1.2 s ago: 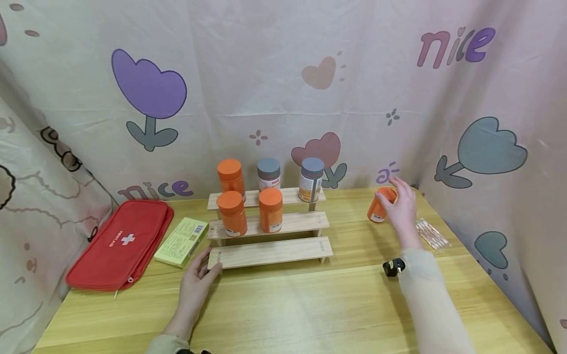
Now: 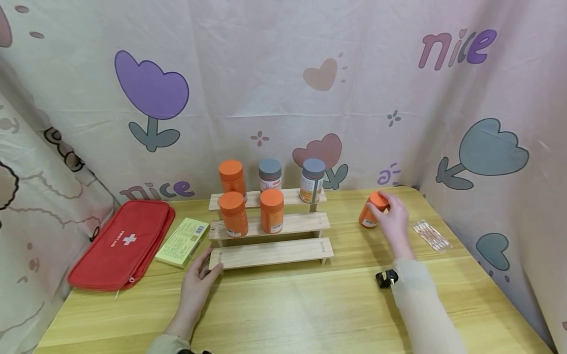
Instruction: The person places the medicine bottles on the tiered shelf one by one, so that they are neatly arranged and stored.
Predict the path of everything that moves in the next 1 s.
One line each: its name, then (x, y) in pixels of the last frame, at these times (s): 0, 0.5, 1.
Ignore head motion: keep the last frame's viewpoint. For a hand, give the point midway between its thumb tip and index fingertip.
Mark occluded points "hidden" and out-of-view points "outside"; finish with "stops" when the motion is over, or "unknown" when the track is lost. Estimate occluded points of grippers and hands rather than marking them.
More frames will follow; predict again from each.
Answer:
orange medicine bottle: (373, 209) (354, 208) (328, 209)
right hand: (371, 198) (351, 197) (322, 201)

